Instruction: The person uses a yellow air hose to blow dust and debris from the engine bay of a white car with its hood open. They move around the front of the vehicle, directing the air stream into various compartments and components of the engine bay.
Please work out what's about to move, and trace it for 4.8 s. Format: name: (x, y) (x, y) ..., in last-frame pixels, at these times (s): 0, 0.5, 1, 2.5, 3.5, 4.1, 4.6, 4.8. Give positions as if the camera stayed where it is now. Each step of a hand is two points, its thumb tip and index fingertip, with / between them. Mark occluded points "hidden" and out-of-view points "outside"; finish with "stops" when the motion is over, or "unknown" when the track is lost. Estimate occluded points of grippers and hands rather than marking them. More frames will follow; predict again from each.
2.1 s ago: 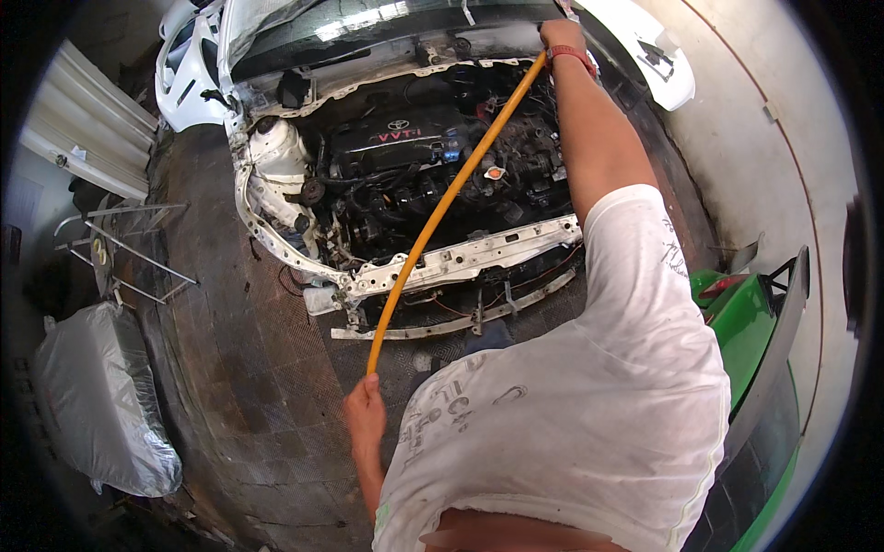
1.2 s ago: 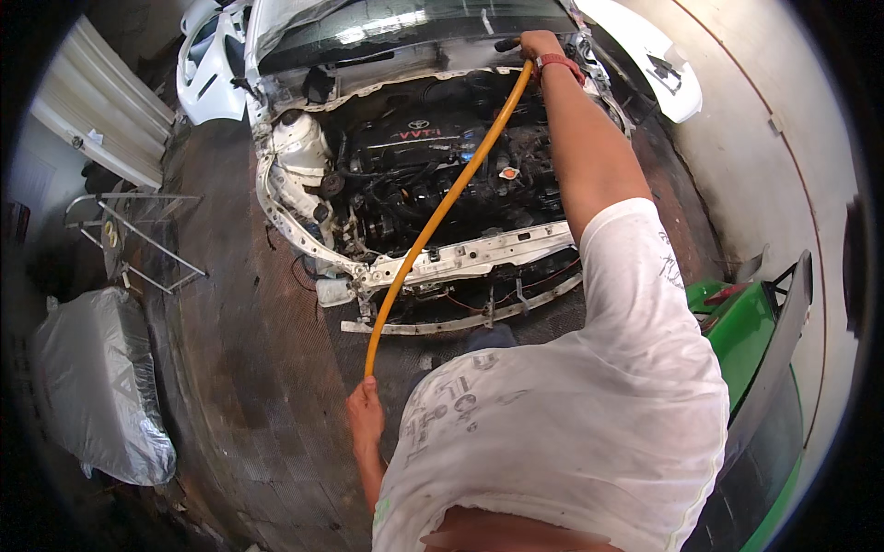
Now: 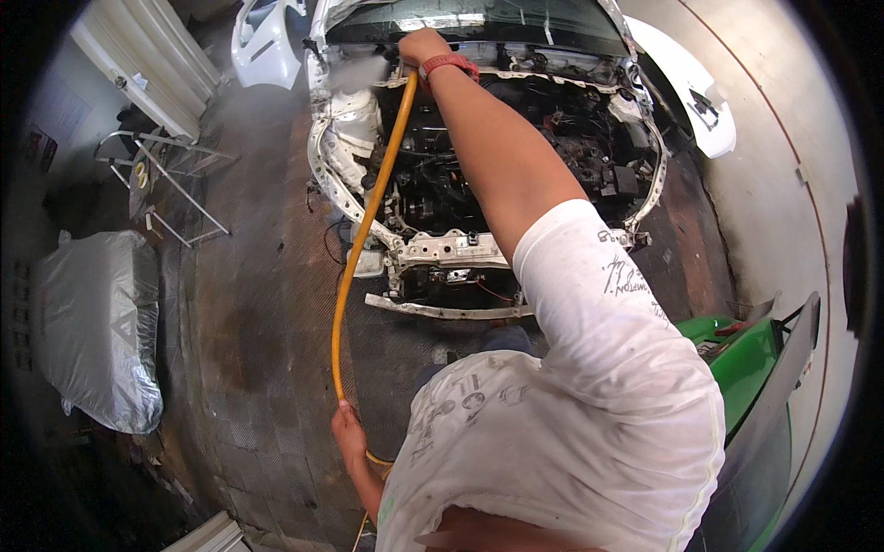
yellow hose with black nozzle: (365, 229) (471, 207) (457, 188) (565, 150) (542, 160) (567, 179) (499, 184) (463, 193)
left hand: (342, 399)/(354, 418) (385, 357)/(383, 379) (374, 358)/(376, 384) (466, 301)/(463, 332) (458, 311)/(456, 341) (486, 303)/(478, 331) (418, 348)/(422, 375) (390, 366)/(395, 392)
right hand: (407, 49)/(409, 47) (581, 60)/(581, 64) (548, 61)/(547, 64) (648, 83)/(647, 84) (611, 74)/(607, 74) (639, 85)/(637, 86) (559, 61)/(559, 68) (520, 49)/(521, 57)

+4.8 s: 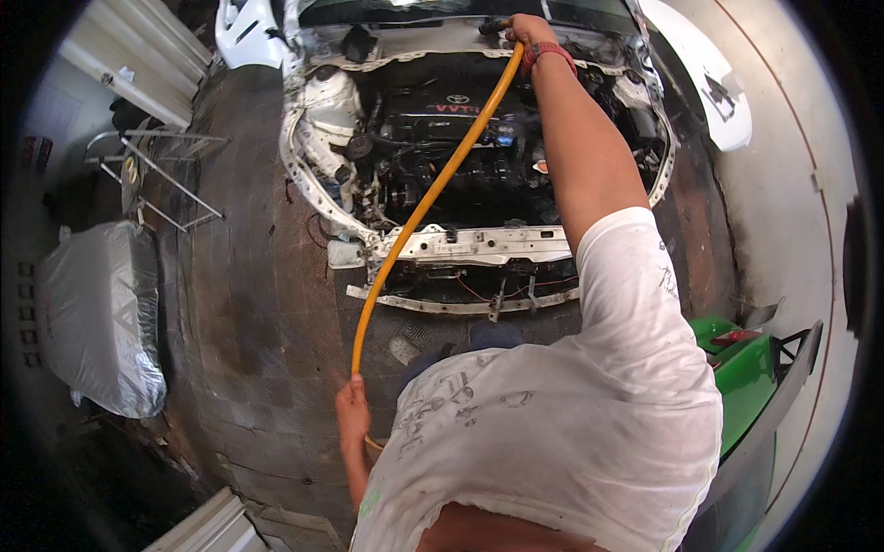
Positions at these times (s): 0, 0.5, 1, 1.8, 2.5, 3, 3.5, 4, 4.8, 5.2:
yellow hose with black nozzle: (428, 199) (310, 237) (266, 254) (292, 290) (302, 298) (305, 313) (298, 291) (276, 284) (266, 271) (284, 313)
left hand: (355, 374)/(362, 398) (289, 389)/(301, 408) (269, 391)/(278, 408) (288, 410)/(299, 426) (302, 417)/(312, 433) (291, 421)/(302, 435) (292, 428)/(303, 444) (303, 434)/(315, 452) (298, 432)/(308, 450) (279, 427)/(287, 443)
right hand: (506, 25)/(508, 35) (393, 26)/(402, 30) (318, 67)/(323, 65) (306, 151)/(314, 139) (330, 160)/(341, 147) (360, 187)/(369, 178) (342, 183)/(355, 175) (317, 175)/(332, 168) (316, 152)/(332, 145) (355, 215)/(367, 209)

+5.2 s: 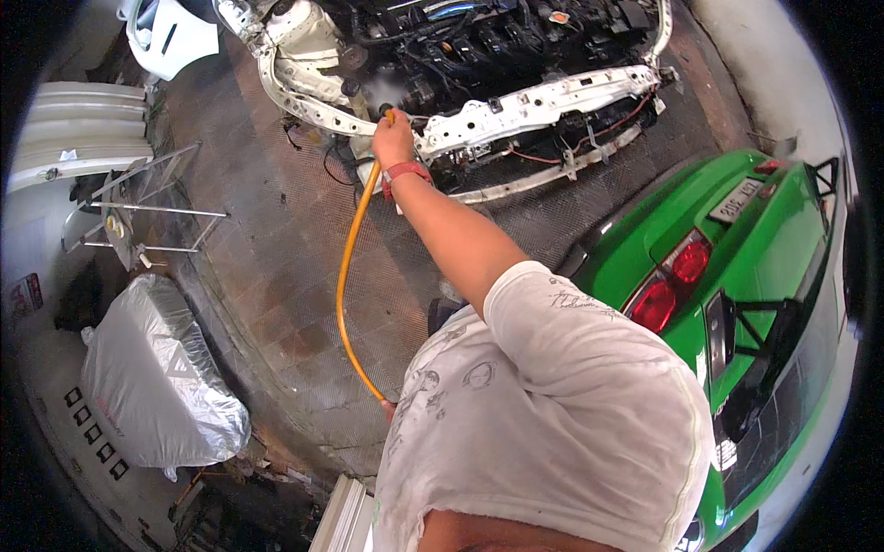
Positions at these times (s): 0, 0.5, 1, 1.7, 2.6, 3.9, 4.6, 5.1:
yellow hose with black nozzle: (345, 259) (329, 317) (466, 278) (551, 174) (589, 76) outside outside outside
left hand: (385, 389)/(398, 402) (378, 410)/(388, 421) (382, 379)/(385, 391) (424, 305)/(422, 323) (486, 223)/(487, 257) (583, 137)/(592, 174) (599, 116)/(603, 154) (576, 164)/(584, 197)
right hand: (386, 116)/(395, 107) (361, 209)/(372, 195) (589, 194)/(591, 190) (679, 101)/(680, 100) (672, 18)/(673, 19) outside outside outside

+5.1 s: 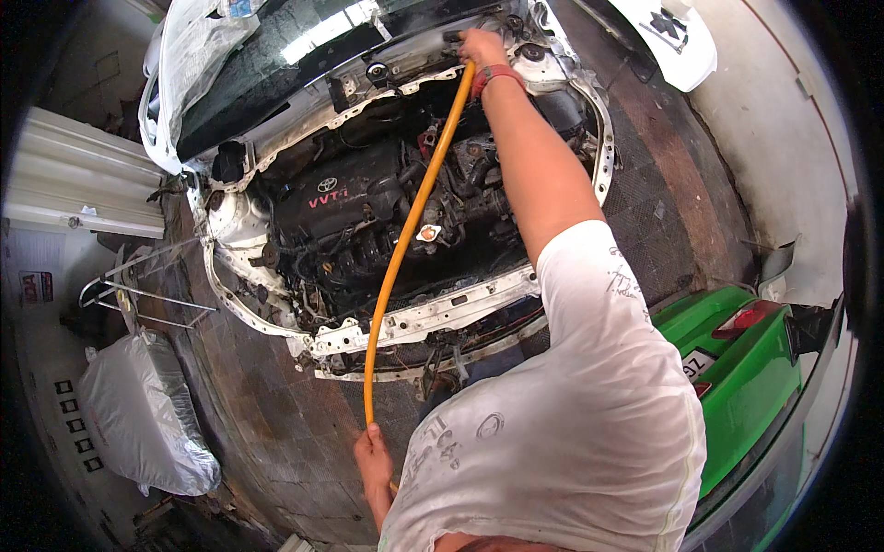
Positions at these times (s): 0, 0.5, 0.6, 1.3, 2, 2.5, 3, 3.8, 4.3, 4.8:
yellow hose with black nozzle: (409, 229) (428, 236) (435, 237) (416, 257) (384, 273) (395, 271) (427, 261) (366, 270) (416, 261) (357, 284)
left hand: (372, 424)/(381, 445) (385, 414)/(391, 433) (390, 413)/(395, 432) (379, 436)/(391, 451) (373, 443)/(384, 459) (378, 437)/(389, 453) (388, 430)/(394, 445) (364, 440)/(376, 457) (379, 421)/(387, 436) (359, 451)/(373, 467)
right hand: (451, 45)/(451, 44) (536, 26)/(533, 28) (545, 31)/(544, 34) (447, 56)/(449, 57) (416, 58)/(422, 60) (443, 52)/(448, 50) (471, 40)/(477, 37) (401, 39)/(410, 37) (509, 34)/(515, 35) (386, 70)/(389, 66)

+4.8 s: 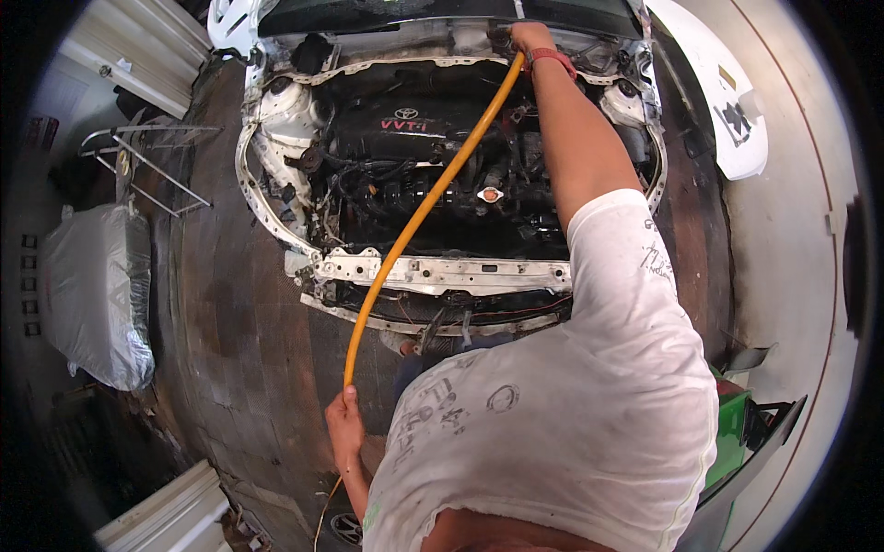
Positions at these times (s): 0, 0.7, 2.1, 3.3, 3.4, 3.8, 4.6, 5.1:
yellow hose with black nozzle: (424, 208) (393, 230) (338, 235) (389, 194) (398, 194) (441, 204) (492, 196) (470, 194)
left hand: (349, 386)/(354, 407) (346, 398)/(354, 418) (329, 419)/(342, 439) (331, 387)/(338, 411) (333, 385)/(340, 409) (350, 375)/(352, 399) (382, 358)/(379, 381) (369, 367)/(371, 388)
right hand: (514, 40)/(516, 39) (479, 46)/(481, 45) (376, 30)/(382, 33) (518, 35)/(529, 36) (522, 40)/(531, 42) (581, 69)/(585, 72) (638, 58)/(641, 58) (581, 44)/(583, 43)

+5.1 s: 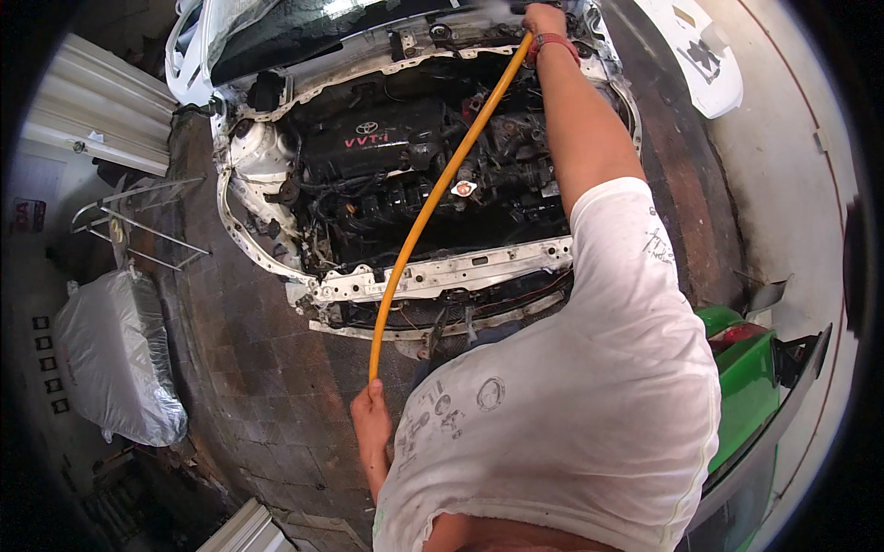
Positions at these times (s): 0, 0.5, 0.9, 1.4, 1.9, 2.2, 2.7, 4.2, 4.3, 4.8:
yellow hose with black nozzle: (437, 193) (431, 207) (489, 202) (490, 196) (473, 208) (447, 211) (421, 214) (268, 265) (254, 266) (242, 285)
left hand: (375, 380)/(382, 400) (371, 387)/(376, 410) (405, 367)/(404, 383) (405, 363)/(405, 379) (392, 377)/(393, 397) (378, 386)/(382, 409) (368, 393)/(375, 416) (322, 431)/(338, 449) (310, 425)/(325, 441) (261, 408)/(274, 424)
right hand: (521, 17)/(523, 15) (519, 34)/(522, 34) (607, 32)/(609, 33) (608, 29)/(610, 30) (565, 36)/(563, 31) (514, 24)/(513, 25) (486, 21)/(475, 15) (236, 97)/(243, 88) (222, 97)/(229, 86) (252, 110)/(260, 105)

